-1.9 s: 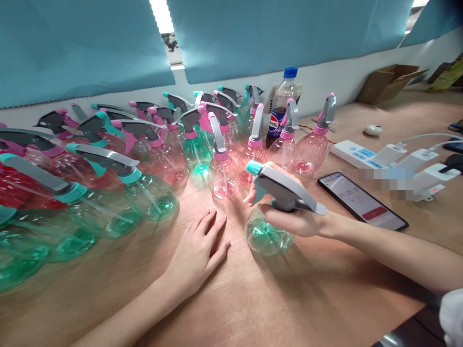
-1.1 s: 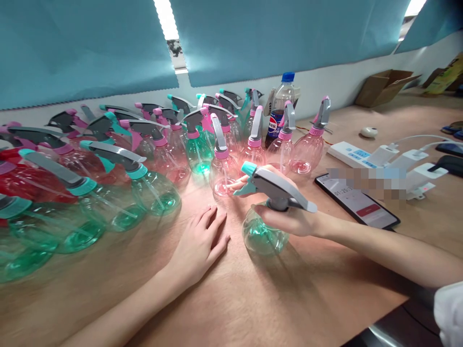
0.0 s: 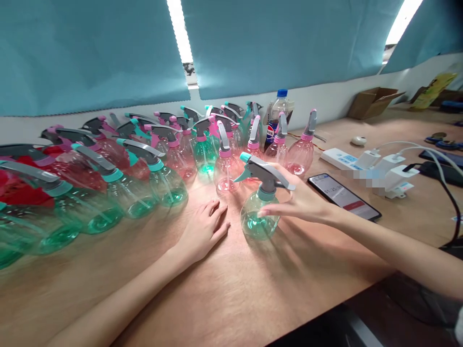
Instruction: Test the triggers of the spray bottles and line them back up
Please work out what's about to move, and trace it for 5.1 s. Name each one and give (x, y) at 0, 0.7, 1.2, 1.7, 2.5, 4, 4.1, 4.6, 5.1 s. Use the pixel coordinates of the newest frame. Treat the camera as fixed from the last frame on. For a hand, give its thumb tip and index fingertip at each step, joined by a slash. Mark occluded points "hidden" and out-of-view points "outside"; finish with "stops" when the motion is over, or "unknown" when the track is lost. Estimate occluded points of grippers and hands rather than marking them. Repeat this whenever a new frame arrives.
green spray bottle with teal trigger: (262, 203) (227, 201) (200, 180) (197, 175) (196, 173) stops
pink spray bottle with gray handle: (226, 163) (226, 163) (226, 163) (226, 163) (226, 163) (241, 189) (246, 198) (268, 204) (271, 202)
left hand: (228, 223)/(228, 209) (196, 243)/(201, 227) (183, 247)/(189, 230) (183, 246)/(188, 230) (183, 247)/(188, 229) (238, 224)/(224, 192) (250, 228)/(234, 189) (275, 239)/(258, 197) (258, 246)/(252, 208)
right hand: (257, 217)/(251, 170) (226, 217)/(236, 195) (197, 190)/(210, 171) (194, 183)/(204, 171) (195, 185)/(203, 162) (239, 202)/(240, 179) (250, 213)/(243, 191) (250, 201)/(247, 171) (259, 190)/(261, 191)

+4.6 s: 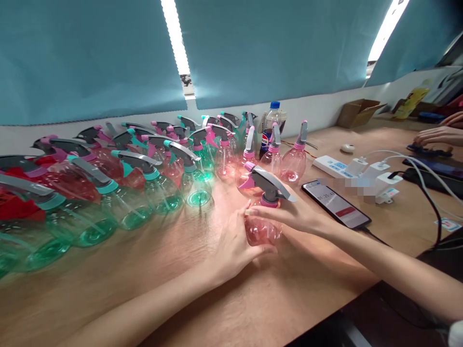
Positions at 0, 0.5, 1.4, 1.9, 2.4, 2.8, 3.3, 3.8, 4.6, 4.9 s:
pink spray bottle with gray handle: (265, 213) (265, 210) (242, 203) (237, 199) (240, 199) stops
left hand: (273, 247)/(255, 206) (256, 255)/(249, 216) (234, 257)/(237, 232) (229, 247)/(226, 225) stops
right hand: (248, 211)/(244, 181) (255, 200)/(258, 201) (248, 200)/(243, 198) (241, 200)/(221, 187) (239, 198)/(219, 181) (242, 199)/(222, 185) (244, 201)/(222, 184) (246, 200)/(230, 188) (245, 201)/(222, 179) (246, 201)/(222, 176)

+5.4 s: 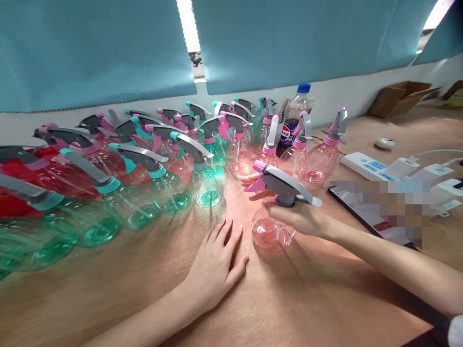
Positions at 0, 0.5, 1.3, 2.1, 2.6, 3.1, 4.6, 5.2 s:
right hand: (269, 208)/(242, 179) (268, 207)/(243, 176) (271, 208)/(254, 199) (270, 207)/(262, 204) (269, 199)/(248, 182) (270, 200)/(246, 173) (271, 199)/(261, 197) (269, 201)/(249, 187)

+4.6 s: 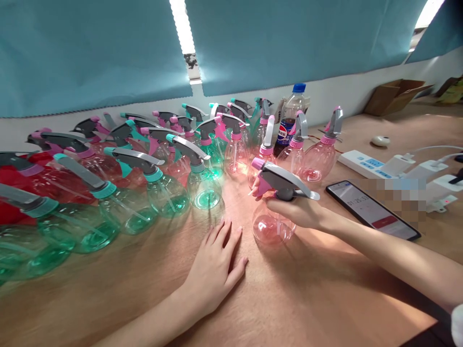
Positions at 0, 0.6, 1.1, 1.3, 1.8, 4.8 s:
right hand: (269, 200)/(259, 198) (267, 202)/(246, 188) (266, 201)/(242, 185) stops

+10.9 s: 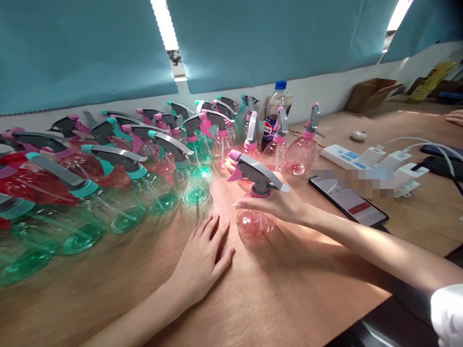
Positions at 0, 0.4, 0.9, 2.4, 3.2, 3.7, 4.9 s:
pink spray bottle with gray handle: (257, 203) (257, 204) (234, 180) (220, 165) stops
pink spray bottle with gray handle: (250, 152) (250, 152) (250, 152) (248, 156) (259, 173) (276, 213) (281, 214)
left hand: (231, 247)/(229, 223) (231, 247)/(228, 223) (231, 248)/(230, 225) (228, 247)/(228, 225) (242, 233)/(237, 211) (286, 245)/(267, 199) (279, 256)/(263, 210)
right hand: (229, 204)/(235, 189) (256, 226)/(264, 189) (233, 194)/(242, 169) (244, 159)/(256, 142) (248, 179)/(261, 176) (267, 230)/(270, 212) (266, 204)/(252, 184)

